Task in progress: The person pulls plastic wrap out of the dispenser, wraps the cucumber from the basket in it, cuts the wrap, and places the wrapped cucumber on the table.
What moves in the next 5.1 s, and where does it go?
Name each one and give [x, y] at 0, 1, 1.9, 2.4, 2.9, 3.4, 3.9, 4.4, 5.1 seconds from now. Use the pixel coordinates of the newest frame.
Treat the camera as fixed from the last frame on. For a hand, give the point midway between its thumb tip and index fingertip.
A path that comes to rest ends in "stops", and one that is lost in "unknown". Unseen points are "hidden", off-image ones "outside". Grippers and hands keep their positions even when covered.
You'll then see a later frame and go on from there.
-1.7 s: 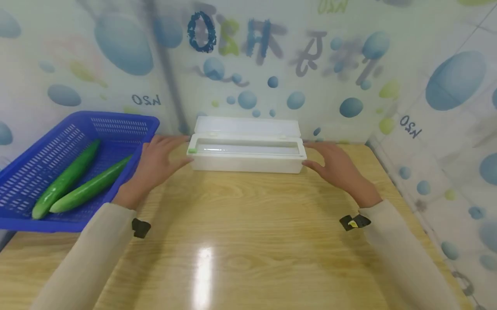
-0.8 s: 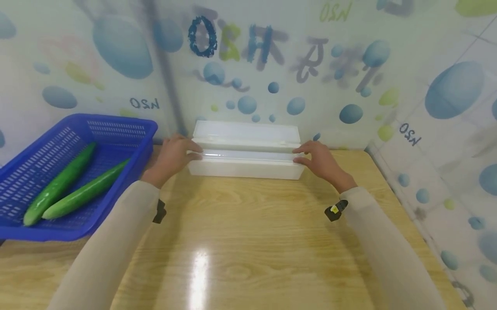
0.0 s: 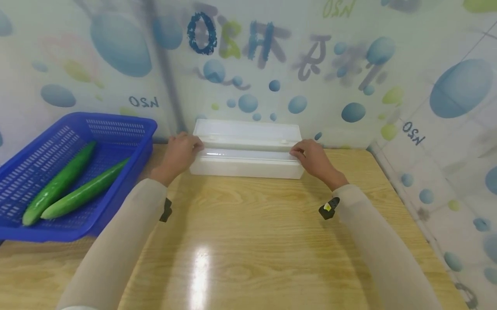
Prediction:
clear plastic wrap sheet: [247, 154] [248, 152] [249, 147] [248, 142] [249, 137] [250, 133] [251, 126] [251, 118] [252, 110]
left hand: [198, 147] [197, 143] [195, 136] [192, 127] [189, 117] [186, 104] [184, 86] [182, 72] [175, 53]
right hand: [288, 153] [289, 148] [293, 137] [297, 129] [301, 121] [307, 109] [312, 94] [317, 81] [327, 64]

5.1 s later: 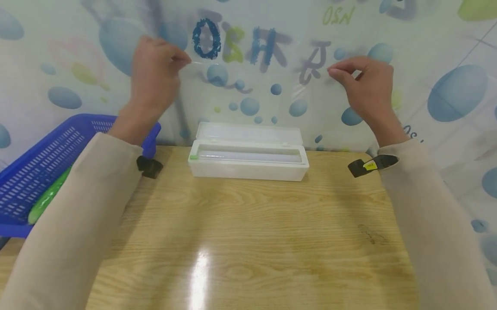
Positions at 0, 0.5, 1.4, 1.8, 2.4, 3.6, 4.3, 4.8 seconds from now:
clear plastic wrap sheet: [255, 112] [253, 129] [252, 188] [250, 202] [250, 206] stops
left hand: [181, 57] [168, 92] [168, 215] [181, 243] [190, 248] [190, 257] stops
right hand: [327, 69] [337, 107] [329, 218] [317, 245] [300, 254] [295, 254] stops

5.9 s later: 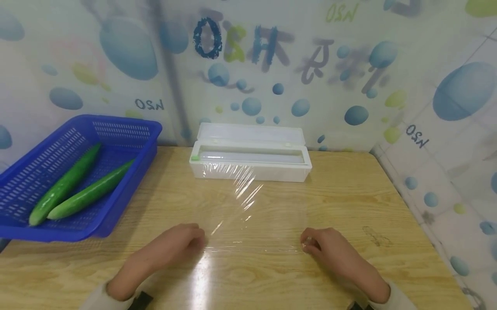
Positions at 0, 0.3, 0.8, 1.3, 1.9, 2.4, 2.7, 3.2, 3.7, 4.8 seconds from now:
green cucumber: [92, 192] [92, 192] [92, 192] [92, 192] [92, 192] [92, 192] [92, 192] [96, 192] [97, 191] [103, 162]
left hand: [193, 248] [190, 247] [143, 195] [96, 154] [102, 162] [110, 163] [112, 170] [108, 180] [106, 181] [102, 160]

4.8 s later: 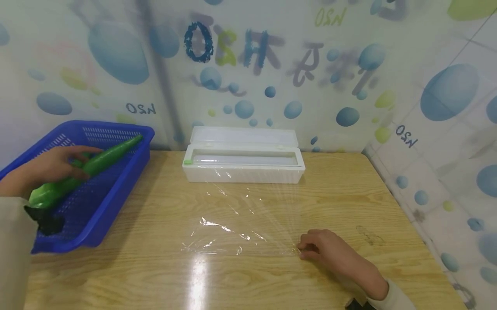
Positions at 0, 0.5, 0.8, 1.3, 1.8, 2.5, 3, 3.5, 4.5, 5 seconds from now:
green cucumber: [92, 167] [108, 150] [120, 148] [156, 153] [202, 175] [240, 204] [250, 220] [249, 228] stops
left hand: [92, 166] [108, 147] [122, 145] [155, 152] [200, 174] [236, 204] [246, 222] [244, 228] [231, 228] [187, 234]

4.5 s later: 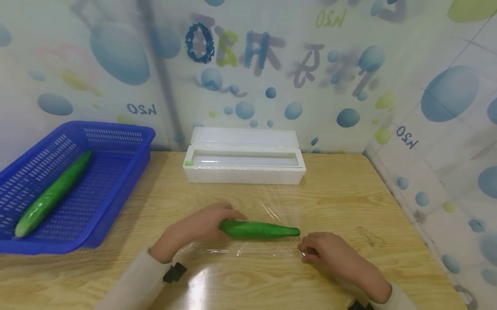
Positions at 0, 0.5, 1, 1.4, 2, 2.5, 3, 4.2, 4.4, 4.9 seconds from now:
left hand: [232, 229] [187, 235] [185, 253] [185, 255] [184, 254] [185, 250] [188, 242] [189, 227] [189, 227] [188, 222]
right hand: [297, 258] [298, 255] [302, 256] [299, 258] [300, 259] [298, 259] [295, 256] [294, 253] [295, 252] [297, 243]

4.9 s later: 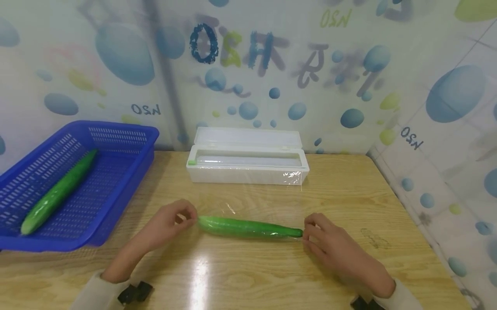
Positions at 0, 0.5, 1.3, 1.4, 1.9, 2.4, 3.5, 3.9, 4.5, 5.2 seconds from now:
green cucumber: [249, 229] [249, 229] [248, 227] [248, 227] [248, 225] [248, 223] [248, 214] [247, 209] [248, 203] [247, 198]
clear plastic wrap sheet: [249, 203] [248, 202] [248, 202] [248, 202] [248, 200] [248, 199] [248, 193] [247, 190] [248, 187] [247, 183]
left hand: [191, 221] [193, 219] [194, 216] [195, 216] [195, 217] [193, 215] [198, 210] [199, 206] [197, 205] [199, 199]
right hand: [300, 244] [298, 236] [297, 227] [294, 225] [293, 223] [292, 225] [292, 213] [291, 210] [290, 208] [290, 204]

